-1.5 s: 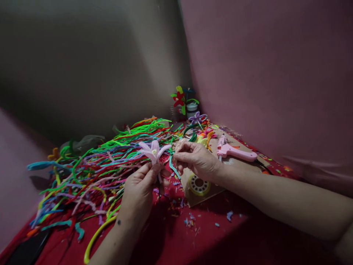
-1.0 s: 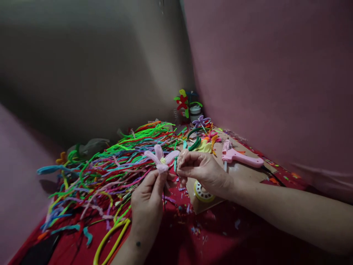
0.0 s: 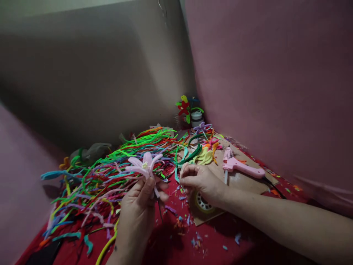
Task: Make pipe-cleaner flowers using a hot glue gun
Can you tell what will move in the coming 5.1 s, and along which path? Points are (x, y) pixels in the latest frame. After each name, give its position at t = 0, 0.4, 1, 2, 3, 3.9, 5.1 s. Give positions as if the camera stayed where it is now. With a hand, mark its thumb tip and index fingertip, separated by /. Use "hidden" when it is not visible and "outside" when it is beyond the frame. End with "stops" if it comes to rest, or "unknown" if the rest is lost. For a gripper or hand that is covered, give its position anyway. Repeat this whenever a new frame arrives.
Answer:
right hand: (179, 183)/(182, 181) (180, 181)/(183, 177) (176, 201)/(177, 197) (203, 151)/(198, 150) (208, 152)/(201, 150) (209, 151)/(198, 152) (202, 144)/(198, 145)

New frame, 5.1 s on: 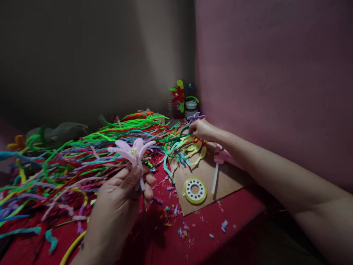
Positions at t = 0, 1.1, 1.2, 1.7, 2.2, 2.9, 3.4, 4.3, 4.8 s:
wire stem with cream stamens: (133, 152) (134, 152) (134, 152) (134, 153) (135, 153) (135, 154) (135, 153) (148, 157) (135, 154)
bunch of pink pipe-cleaner petals: (129, 150) (130, 150) (130, 150) (130, 150) (130, 150) (130, 151) (130, 150) (142, 153) (130, 152)
pink pipe-cleaner petal: (147, 146) (148, 146) (148, 146) (148, 146) (149, 146) (148, 147) (148, 147) (161, 151) (156, 158)
dark green pipe-cleaner leaf: (175, 146) (180, 141) (180, 141) (179, 143) (177, 141) (177, 143) (174, 138) (177, 137) (177, 137)
left hand: (147, 167)/(148, 172) (147, 167)/(149, 173) (147, 167)/(148, 173) (147, 167)/(148, 173) (147, 168)/(149, 172) (146, 168)/(148, 171) (147, 169)/(149, 173) (155, 172)/(161, 173) (146, 168)/(153, 167)
right hand: (194, 135)/(190, 136) (192, 137)/(186, 135) (192, 139)/(186, 136) (194, 141)/(183, 139) (191, 135)/(182, 134) (188, 140)/(183, 141) (181, 132)/(177, 134) (150, 161)/(152, 165) (162, 154)/(163, 161)

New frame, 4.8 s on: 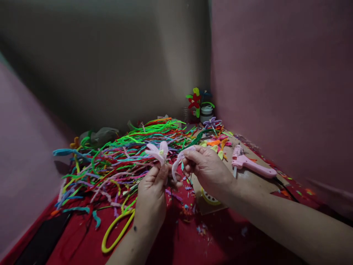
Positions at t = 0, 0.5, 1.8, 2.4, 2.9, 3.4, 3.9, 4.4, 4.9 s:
wire stem with cream stamens: (162, 153) (153, 151) (161, 152) (170, 155) (169, 157) (182, 150) (181, 151) (177, 152) (179, 156)
bunch of pink pipe-cleaner petals: (158, 152) (149, 149) (158, 149) (171, 153) (172, 154) (181, 147) (182, 146) (180, 147) (183, 151)
pink pipe-cleaner petal: (181, 157) (190, 159) (190, 188) stops
left hand: (170, 165)/(175, 166) (162, 163)/(166, 165) (167, 165)/(173, 168) (173, 166)/(177, 172) (177, 170)/(174, 179) (178, 169)/(169, 170) (175, 170)/(174, 170) (173, 171)/(176, 171) (173, 172)/(168, 162)
right hand: (184, 154)/(185, 160) (195, 157)/(196, 156) (179, 166)/(182, 175) (181, 149)/(186, 158) (180, 151)/(182, 159) (187, 151)/(190, 153) (183, 153)/(184, 156) (180, 155)/(181, 156) (180, 160)/(180, 161)

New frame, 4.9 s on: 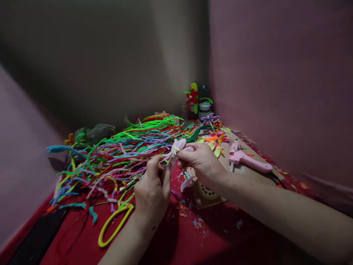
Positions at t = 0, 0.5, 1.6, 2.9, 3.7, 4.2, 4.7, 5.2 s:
wire stem with cream stamens: (175, 152) (171, 158) (160, 151) (164, 159) (165, 148) (165, 148) (165, 152) (167, 153)
bunch of pink pipe-cleaner petals: (179, 146) (177, 150) (176, 160) (171, 174) (185, 173) stops
pale yellow pipe-cleaner petal: hidden hidden hidden hidden hidden (206, 147) (206, 147) (211, 142)
left hand: (169, 167)/(163, 157) (170, 169)/(169, 162) (167, 162)/(159, 159) (176, 170)/(170, 167) (179, 158)/(172, 160) (170, 158)/(173, 158) (170, 163)/(173, 160) (171, 163)/(175, 162)
right hand: (176, 156)/(176, 156) (172, 158)/(174, 161) (179, 160)/(181, 160) (184, 171)/(185, 167) (196, 161)/(193, 161) (208, 139)/(205, 139) (220, 142)/(213, 144) (218, 135)/(213, 136)

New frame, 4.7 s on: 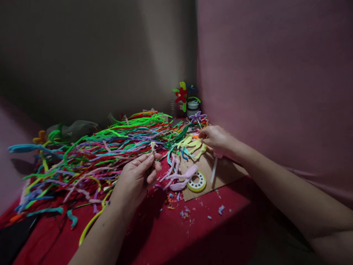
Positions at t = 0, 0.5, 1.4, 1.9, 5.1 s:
wire stem with cream stamens: (153, 148) (154, 149) (168, 155) (157, 151) (129, 147)
pale yellow pipe-cleaner petal: (194, 143) (197, 138) (183, 155) (173, 146) (137, 141)
pink hot glue gun: (218, 155) (218, 155) (218, 155) (225, 151) (179, 154)
left hand: (157, 158)/(161, 156) (159, 159)/(162, 158) (174, 168)/(175, 178) (169, 165)/(168, 168) (148, 154)/(147, 156)
right hand: (206, 139)/(199, 140) (204, 132)/(200, 133) (190, 152)/(191, 150) (230, 154)/(226, 143) (176, 168)/(164, 148)

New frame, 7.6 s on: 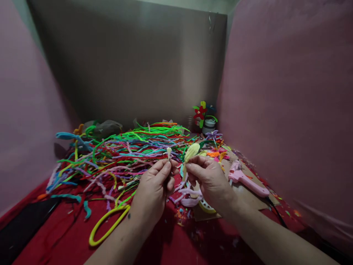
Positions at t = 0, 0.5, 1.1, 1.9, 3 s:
wire stem with cream stamens: (169, 153) (177, 156) (180, 159) (180, 160) (182, 167)
pale yellow pipe-cleaner petal: (191, 152) (190, 153) (189, 155) (189, 158) (191, 162)
left hand: (174, 163)/(177, 164) (179, 167)/(177, 167) (182, 170)/(177, 168) (184, 174)/(178, 171) (187, 179)/(181, 181)
right hand: (185, 165)/(188, 166) (181, 165)/(184, 167) (180, 168)/(182, 170) (182, 172)/(181, 175) (184, 179)/(181, 172)

